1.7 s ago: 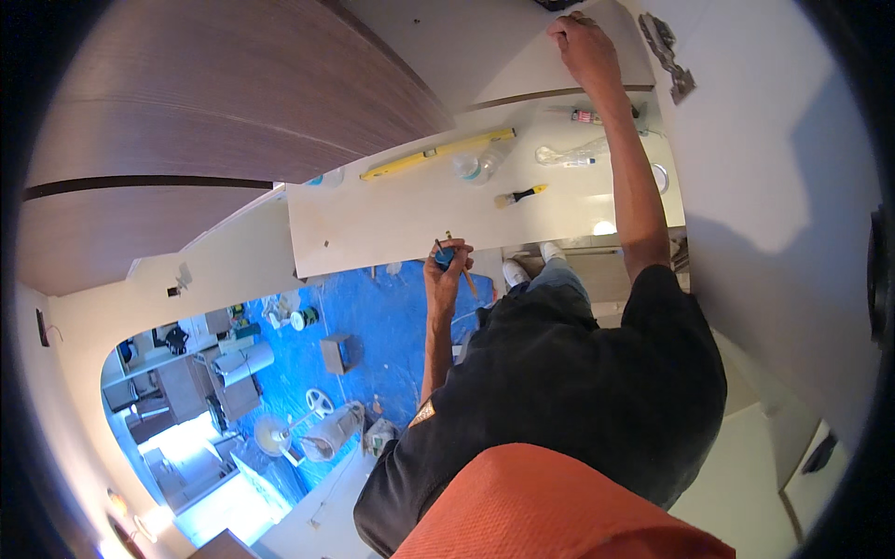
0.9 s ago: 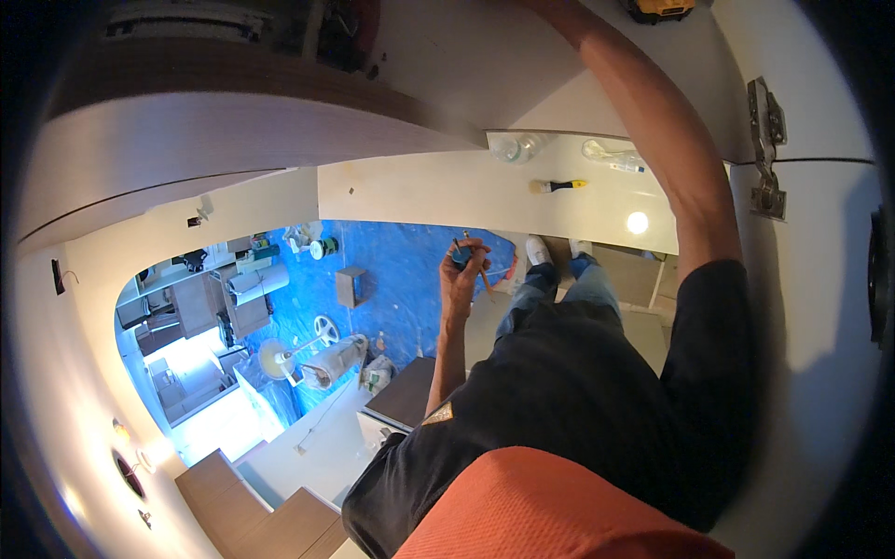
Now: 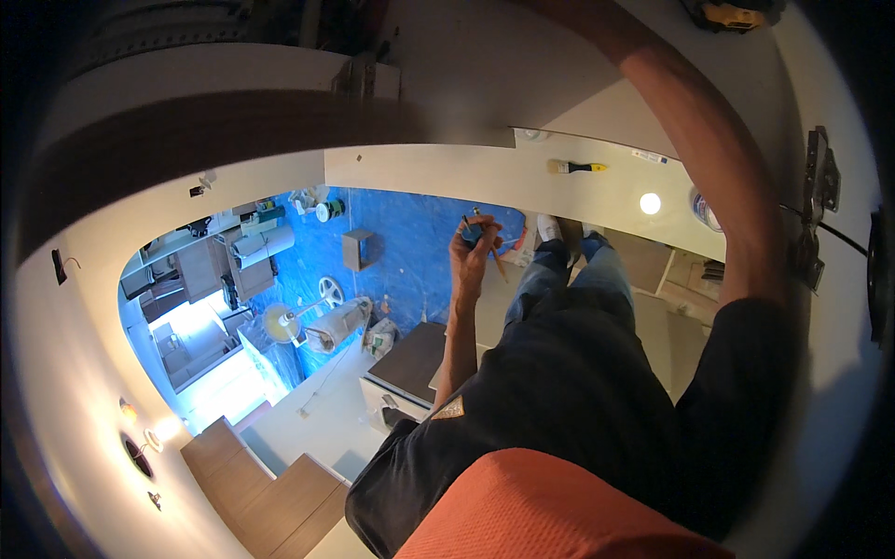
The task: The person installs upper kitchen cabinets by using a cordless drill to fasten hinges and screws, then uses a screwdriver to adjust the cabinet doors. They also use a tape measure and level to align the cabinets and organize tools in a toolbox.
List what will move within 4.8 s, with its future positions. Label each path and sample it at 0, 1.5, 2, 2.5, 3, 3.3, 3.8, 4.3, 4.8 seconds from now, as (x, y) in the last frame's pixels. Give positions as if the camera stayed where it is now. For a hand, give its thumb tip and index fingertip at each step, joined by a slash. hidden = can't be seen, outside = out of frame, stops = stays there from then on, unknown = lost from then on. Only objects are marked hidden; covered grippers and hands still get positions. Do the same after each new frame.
stubby blue and black screwdriver: (471, 233) (442, 324) (422, 336) (412, 351) (428, 323) (403, 276) (448, 241) (463, 246) (470, 240)
yellow pencil: (495, 256) (469, 325) (442, 334) (427, 345) (440, 314) (417, 275) (457, 243) (467, 245) (473, 240)
left hand: (491, 229)/(491, 223) (448, 312)/(445, 306) (424, 327)/(423, 321) (412, 341)/(412, 338) (426, 311)/(424, 311) (408, 268)/(405, 266) (451, 237)/(451, 235) (467, 241)/(466, 240) (473, 235)/(473, 234)
right hand: outside outside (559, 244)/(568, 249) (502, 271)/(503, 266) (479, 225)/(476, 224) (474, 213)/(476, 216) (514, 198)/(517, 197) (542, 169)/(544, 171) (524, 199)/(527, 198)

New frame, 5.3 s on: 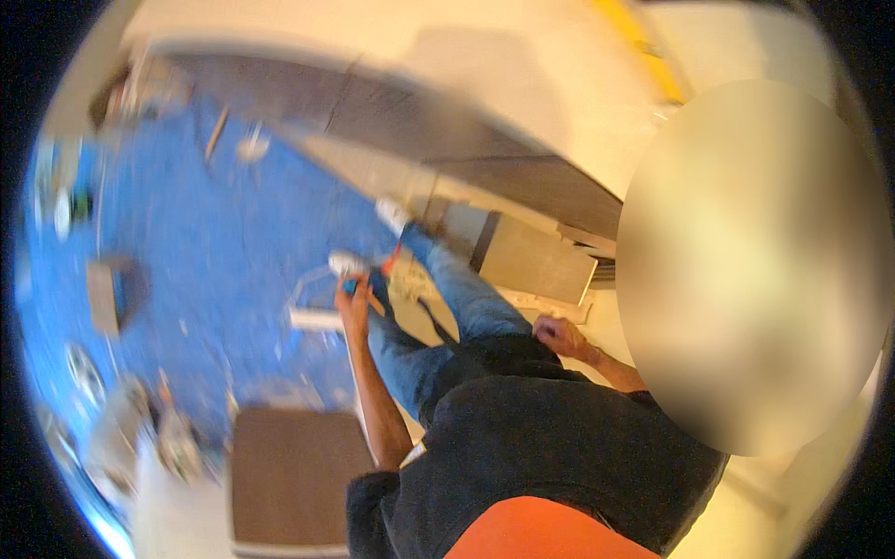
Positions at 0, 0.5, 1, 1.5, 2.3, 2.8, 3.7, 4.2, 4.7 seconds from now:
stubby blue and black screwdriver: (350, 286) (257, 267) (413, 201) (636, 188) (587, 225) (612, 215) (628, 216) (648, 207) (625, 244)
yellow pencil: (373, 300) (282, 276) (419, 233) (619, 205) (578, 234) (602, 220) (613, 224) (630, 218) (612, 256)
left hand: (363, 279)/(360, 275) (275, 253)/(266, 249) (438, 205)/(432, 197) (638, 202)/(641, 182) (600, 229)/(598, 219) (624, 220)/(619, 209) (634, 226)/(627, 208) (651, 224)/(646, 211) (631, 260)/(628, 247)
right hand: (537, 333)/(536, 331) (493, 316)/(486, 304) (620, 224)/(617, 215) (865, 246)/(866, 245) unknown

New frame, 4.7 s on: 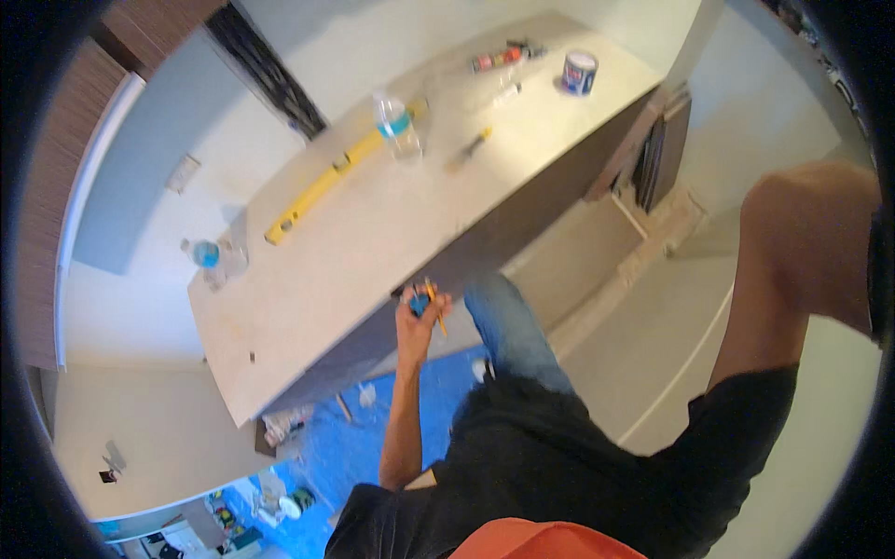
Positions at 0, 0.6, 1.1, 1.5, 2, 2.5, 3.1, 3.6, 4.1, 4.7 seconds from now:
stubby blue and black screwdriver: (418, 303) (477, 151) outside (455, 41) outside hidden hidden hidden hidden hidden
yellow pencil: (436, 307) (502, 156) outside outside outside stops
left hand: (440, 298)/(434, 291) (502, 143)/(499, 138) outside (452, 30)/(442, 38) outside unknown

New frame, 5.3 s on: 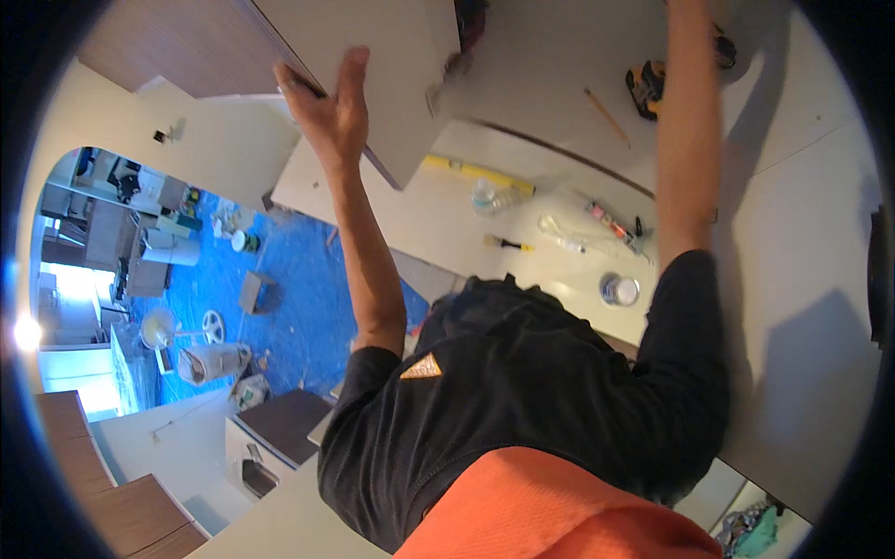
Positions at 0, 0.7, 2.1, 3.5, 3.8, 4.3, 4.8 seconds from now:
stubby blue and black screwdriver: hidden (507, 88) (502, 84) hidden (456, 281) (415, 314) (424, 266)
yellow pencil: (607, 117) (607, 117) (607, 117) (469, 250) (445, 273) (403, 291) (410, 248)
paintbrush with yellow and black handle: (508, 243) (508, 243) (508, 243) (508, 243) (508, 243) (508, 248) (547, 65)
wood-grain cabinet door with white inside: (378, 70) (370, 88) (370, 99) (361, 110) stops
left hand: (363, 53)/(317, 52) (365, 53)/(301, 45) (360, 54)/(288, 50) (467, 247)/(486, 252) (447, 259)/(457, 263) (411, 293)/(415, 301) (427, 246)/(427, 254)
right hand: outside (495, 93)/(497, 74) (491, 79)/(496, 77) (470, 266)/(481, 243) (477, 264)/(479, 257) (510, 242)/(516, 255) (534, 75)/(534, 78)

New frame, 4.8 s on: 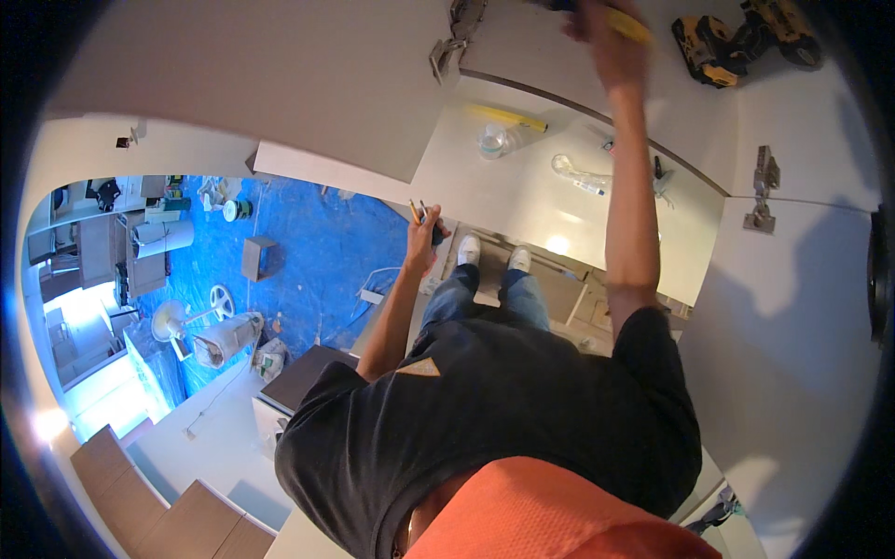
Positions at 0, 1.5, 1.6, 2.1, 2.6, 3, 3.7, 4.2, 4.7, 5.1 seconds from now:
stubby blue and black screwdriver: (435, 232) (524, 164) (531, 152) (563, 110) (550, 139) (559, 171) (527, 201) (473, 180) (487, 206) (457, 205)
yellow pencil: (417, 214) (534, 132) (546, 118) (580, 80) (567, 107) (567, 127) (544, 146) (478, 139) (497, 160) (460, 162)
paintbrush with yellow and black handle: (594, 11) (713, 80) (722, 63) (728, 42) (667, 135) (596, 159) (567, 195) (502, 171) (517, 198) (482, 196)
wood-grain cabinet door with white inside: (266, 77) (112, 456) (111, 427) (188, 217) hidden hidden hidden hidden hidden hidden
wood-grain cabinet door with white inside: (783, 349) (783, 349) (783, 349) (783, 349) (783, 349) (783, 349) hidden hidden hidden (719, 112)
left hand: (436, 209)/(436, 217) (557, 178)/(552, 179) (569, 164)/(565, 166) (599, 125)/(596, 123) (587, 152)/(596, 132) (595, 196)/(589, 182) (565, 213)/(575, 193) (505, 183)/(514, 164) (520, 212)/(526, 194) (486, 212)/(495, 192)
right hand: (576, 22)/(571, 23) (587, 38)/(641, 46) (611, 19)/(663, 52) outside/(692, 9) (682, 61)/(654, 45) (656, 216)/(716, 181) (762, 406)/(796, 461) unknown

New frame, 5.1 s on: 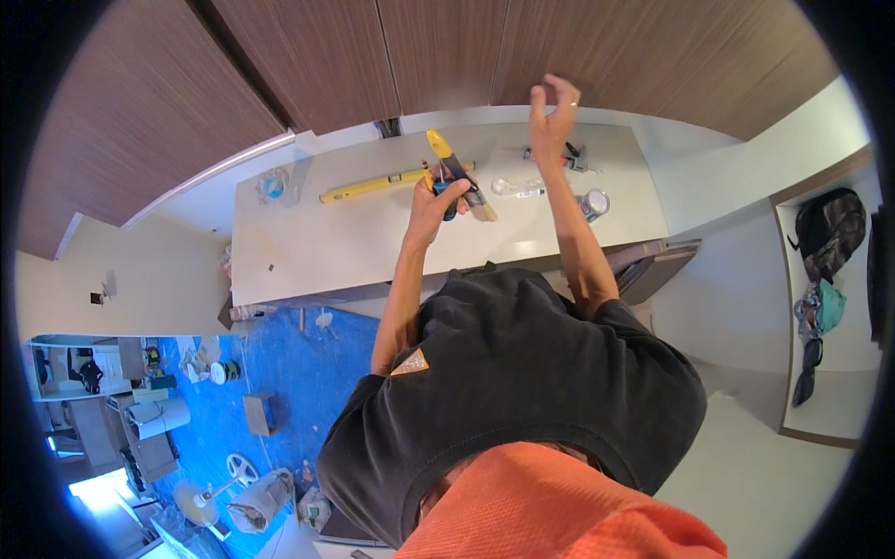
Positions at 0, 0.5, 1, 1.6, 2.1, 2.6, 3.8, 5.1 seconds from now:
stubby blue and black screwdriver: (443, 193) (444, 197) (439, 203) (442, 211) (442, 219) (462, 187) (413, 253) (397, 357)
yellow pencil: (428, 179) (432, 190) (427, 189) (430, 197) (428, 203) (456, 169) (397, 244) (386, 355)
paintbrush with yellow and black handle: (459, 173) (460, 185) (455, 184) (458, 195) (455, 200) (480, 173) (414, 235) (400, 349)
yellow and black cordless drill: outside outside outside outside outside outside hidden (471, 230)
wood-grain cabinet door with white inside: (573, 53) outside outside outside outside (748, 172) stops
left hand: (467, 183)/(465, 173) (467, 193)/(462, 187) (460, 191)/(459, 184) (464, 200)/(461, 192) (461, 206)/(459, 201) (486, 182)/(484, 182) (429, 233)/(425, 231) (405, 342)/(406, 346)
right hand: (533, 83)/(548, 71) (505, 113)/(500, 121) (484, 104)/(480, 111) (494, 101)/(487, 109) (524, 132)/(509, 135) (643, 227)/(626, 226) unknown

